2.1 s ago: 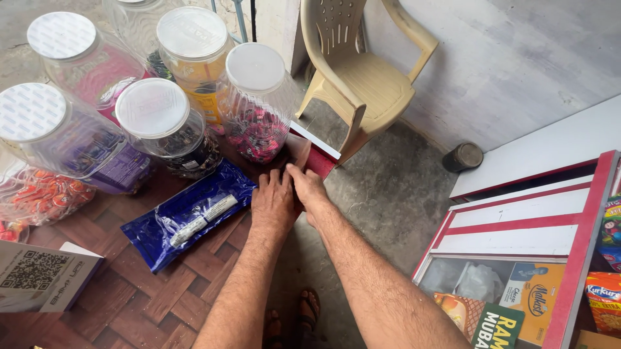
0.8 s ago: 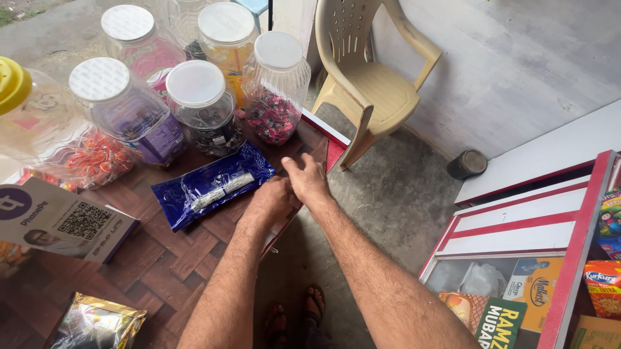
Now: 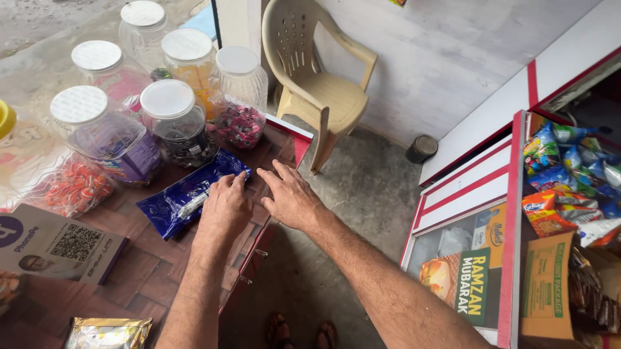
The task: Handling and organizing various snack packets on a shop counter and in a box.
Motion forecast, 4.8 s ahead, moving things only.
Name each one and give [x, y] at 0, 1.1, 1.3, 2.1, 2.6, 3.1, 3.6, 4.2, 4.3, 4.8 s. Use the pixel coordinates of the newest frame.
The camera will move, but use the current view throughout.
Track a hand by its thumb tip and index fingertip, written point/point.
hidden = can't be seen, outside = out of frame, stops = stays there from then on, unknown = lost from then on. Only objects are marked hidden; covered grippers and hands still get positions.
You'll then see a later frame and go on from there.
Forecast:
left hand: [248, 200]/[241, 171] [356, 260]/[355, 226] [394, 265]/[399, 234] [511, 325]/[523, 299] outside outside outside [599, 299]/[599, 272] [597, 294]/[592, 270] [605, 310]/[597, 288]
right hand: [265, 203]/[262, 168] [364, 275]/[370, 233] [398, 280]/[413, 239] [518, 334]/[542, 306] outside outside outside outside outside outside

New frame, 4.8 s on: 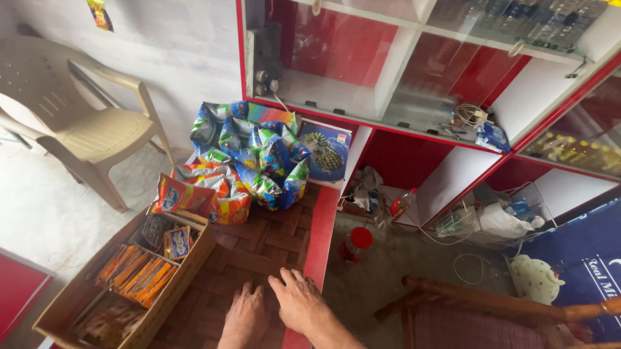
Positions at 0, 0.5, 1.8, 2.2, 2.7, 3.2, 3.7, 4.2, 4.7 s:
left hand: [263, 312]/[261, 288] [275, 302]/[275, 285] [323, 220]/[320, 199] [324, 196]/[323, 181] [322, 194]/[319, 177] [327, 200]/[324, 182] [314, 233]/[312, 216] [304, 274]/[296, 253] [305, 334]/[289, 297]
right hand: [289, 308]/[273, 277] [297, 307]/[282, 278] [337, 220]/[325, 194] [335, 205]/[327, 184] [336, 193]/[327, 178] [340, 203]/[331, 194] [326, 231]/[322, 221] [322, 266]/[310, 260] [310, 337]/[303, 310]

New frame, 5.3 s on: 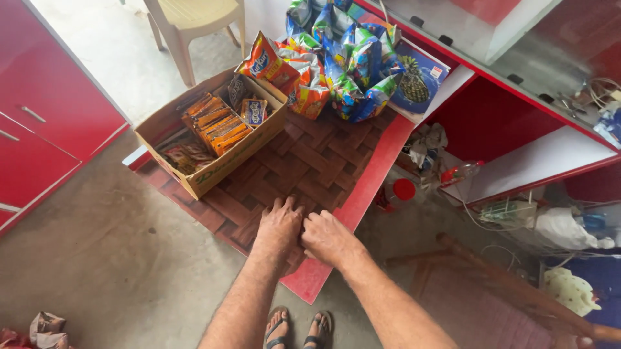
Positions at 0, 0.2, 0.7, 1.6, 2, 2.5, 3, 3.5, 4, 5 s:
left hand: [297, 235]/[301, 212] [303, 251]/[303, 216] [301, 275]/[297, 222] [277, 232]/[281, 226] [269, 228]/[275, 224] [281, 244]/[280, 227] [286, 252]/[289, 237] [288, 248]/[289, 234] [289, 250]/[288, 232] [290, 253]/[292, 237]
right hand: [309, 250]/[312, 244] [313, 243]/[313, 243] [314, 256]/[312, 257] [292, 272]/[291, 248] [284, 270]/[290, 245] [297, 254]/[295, 246] [296, 251]/[297, 244] [301, 254]/[304, 243] [299, 253]/[327, 243] [314, 252]/[323, 250]

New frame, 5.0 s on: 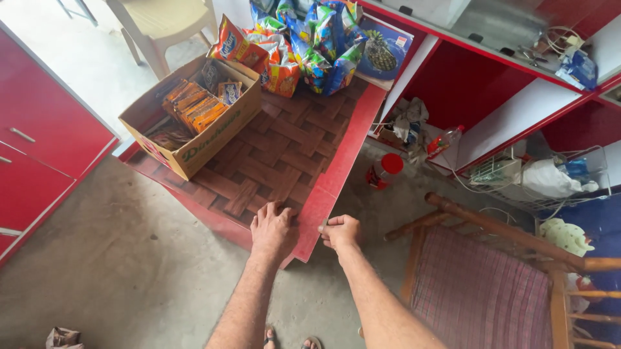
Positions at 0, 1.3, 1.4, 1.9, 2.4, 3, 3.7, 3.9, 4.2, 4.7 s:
small piece of clear tape: [323, 225] [268, 234] [248, 242] [108, 269] outside outside outside outside outside outside
left hand: [295, 227]/[294, 213] [271, 222]/[267, 219] [252, 227]/[246, 226] [100, 261]/[103, 258] outside outside outside outside outside outside
right hand: [320, 228]/[328, 225] [272, 239]/[273, 225] [252, 246]/[254, 230] [107, 278]/[119, 257] outside outside outside outside outside outside

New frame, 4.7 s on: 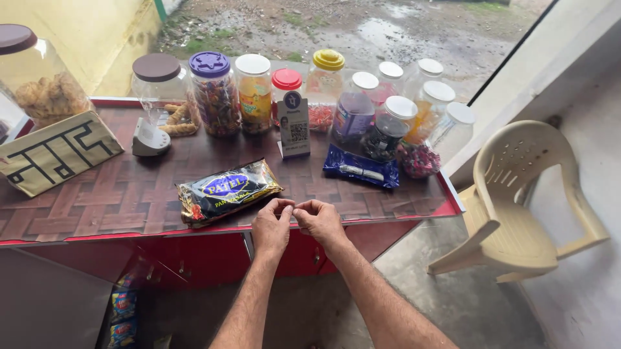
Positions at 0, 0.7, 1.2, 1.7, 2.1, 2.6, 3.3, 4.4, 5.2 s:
blue plastic packet: [361, 169] [361, 169] [361, 169] [361, 169] [361, 169] [350, 176] [342, 172] [334, 167] [337, 165]
small piece of clear tape: [293, 208] [324, 154] [325, 152] [326, 160] [329, 161] hidden hidden hidden hidden
left hand: [290, 207]/[292, 206] [321, 150]/[321, 150] [320, 151]/[319, 154] [322, 160]/[320, 162] [326, 161]/[320, 158] [312, 170]/[311, 169] [311, 177]/[301, 169] [311, 167]/[305, 166] [308, 166]/[307, 167]
right hand: [295, 210]/[296, 212] [326, 157]/[326, 160] [329, 151]/[331, 154] [328, 156]/[331, 159] [333, 158]/[334, 161] [330, 160]/[331, 163] [321, 164]/[324, 167] [312, 158]/[314, 162] [313, 161]/[316, 163]

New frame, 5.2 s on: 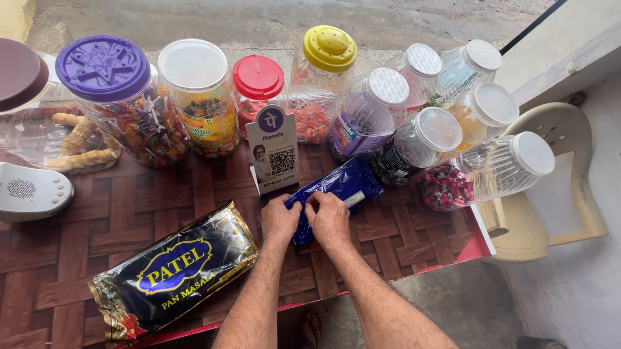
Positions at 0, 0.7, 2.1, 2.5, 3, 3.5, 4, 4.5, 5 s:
blue plastic packet: [337, 195] [337, 196] [332, 191] [325, 194] [323, 193] [320, 193] [324, 193] [322, 194] [318, 194]
left hand: [299, 204]/[296, 202] [299, 202]/[290, 201] [294, 197]/[286, 194] [295, 196]/[281, 196] [275, 189]/[280, 193] [280, 197]/[280, 195] [293, 200]/[287, 192] [285, 201]/[276, 190] [276, 201]/[267, 184]
right hand: [307, 205]/[310, 205] [307, 207]/[311, 205] [303, 201]/[305, 197] [298, 199]/[299, 191] [299, 203]/[296, 200] [277, 204]/[290, 200] [301, 195]/[305, 195] [296, 194]/[302, 192] [291, 196]/[296, 194]

